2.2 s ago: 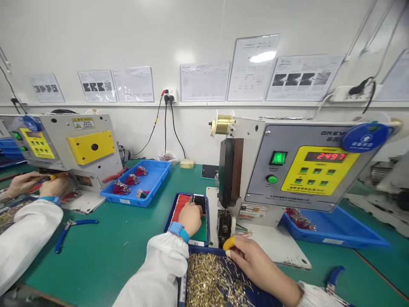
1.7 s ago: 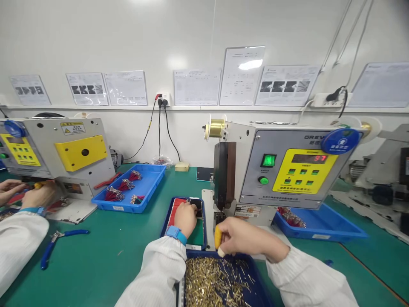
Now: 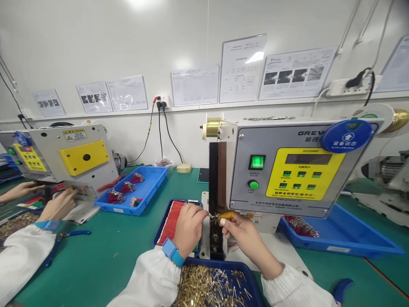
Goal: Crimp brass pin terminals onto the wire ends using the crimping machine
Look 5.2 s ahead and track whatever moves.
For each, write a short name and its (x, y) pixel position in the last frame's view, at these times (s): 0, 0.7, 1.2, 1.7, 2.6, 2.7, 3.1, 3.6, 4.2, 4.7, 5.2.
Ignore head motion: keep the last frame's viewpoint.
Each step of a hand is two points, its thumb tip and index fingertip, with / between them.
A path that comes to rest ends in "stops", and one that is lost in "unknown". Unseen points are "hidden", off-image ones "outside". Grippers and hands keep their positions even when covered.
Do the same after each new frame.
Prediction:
right hand: (219, 218)/(222, 222) (218, 216)/(222, 222) (220, 217)/(222, 223) (220, 215)/(222, 222) (220, 215)/(222, 222) (220, 215)/(222, 221) (219, 215)/(222, 221) (217, 215)/(221, 221) (218, 215)/(222, 222) (222, 217)/(226, 223) (250, 226)/(244, 224)

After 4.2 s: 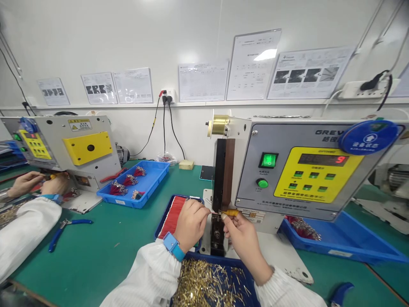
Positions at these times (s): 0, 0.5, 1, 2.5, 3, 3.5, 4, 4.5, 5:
left hand: (206, 211)/(211, 215) (206, 211)/(210, 214) (205, 209)/(209, 210) (189, 220)/(193, 223) (189, 217)/(193, 221) (190, 211)/(193, 214) (198, 207)/(200, 211) (203, 210)/(210, 212) (202, 210)/(211, 212)
right hand: (221, 212)/(224, 219) (225, 214)/(228, 220) (253, 225)/(246, 222) (224, 284)/(222, 282) (224, 282)/(222, 282) (219, 272)/(220, 262) (224, 219)/(225, 223) (226, 218)/(227, 219) (223, 214)/(225, 220)

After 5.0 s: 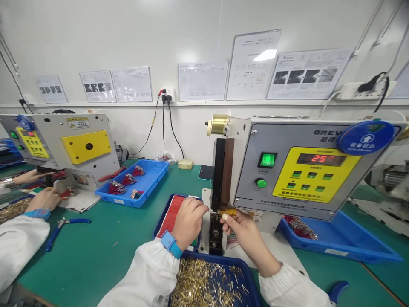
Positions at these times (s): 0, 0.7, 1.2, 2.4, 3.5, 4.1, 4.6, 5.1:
left hand: (201, 209)/(209, 211) (201, 211)/(209, 213) (203, 210)/(210, 212) (205, 211)/(210, 213) (198, 207)/(196, 197) (206, 216)/(201, 205) (171, 206)/(174, 207) (172, 208)/(175, 208)
right hand: (222, 213)/(223, 219) (222, 213)/(223, 220) (222, 212)/(224, 220) (221, 211)/(222, 219) (255, 221)/(252, 223) (224, 279)/(222, 271) (221, 286)/(219, 284) (218, 268)/(215, 270)

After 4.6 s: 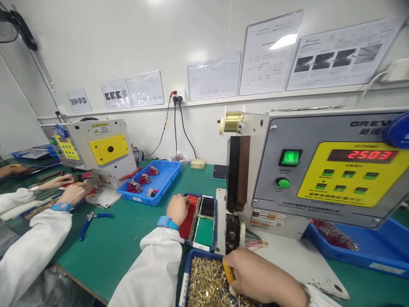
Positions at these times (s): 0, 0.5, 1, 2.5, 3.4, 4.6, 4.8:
left hand: (184, 205)/(188, 206) (185, 207)/(189, 207) (185, 205)/(189, 208) (203, 217)/(207, 222) (203, 210)/(206, 216) stops
right hand: (239, 290)/(237, 286) (235, 270)/(232, 272) (238, 272)/(234, 267) (237, 214)/(239, 222) stops

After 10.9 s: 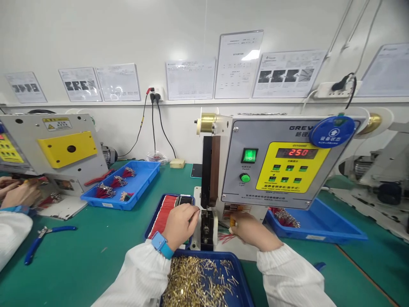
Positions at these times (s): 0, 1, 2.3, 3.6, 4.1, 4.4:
right hand: (237, 226)/(232, 226) (235, 282)/(232, 289) (229, 295)/(227, 296) (238, 282)/(232, 280) (234, 268)/(230, 272) (232, 271)/(230, 276)

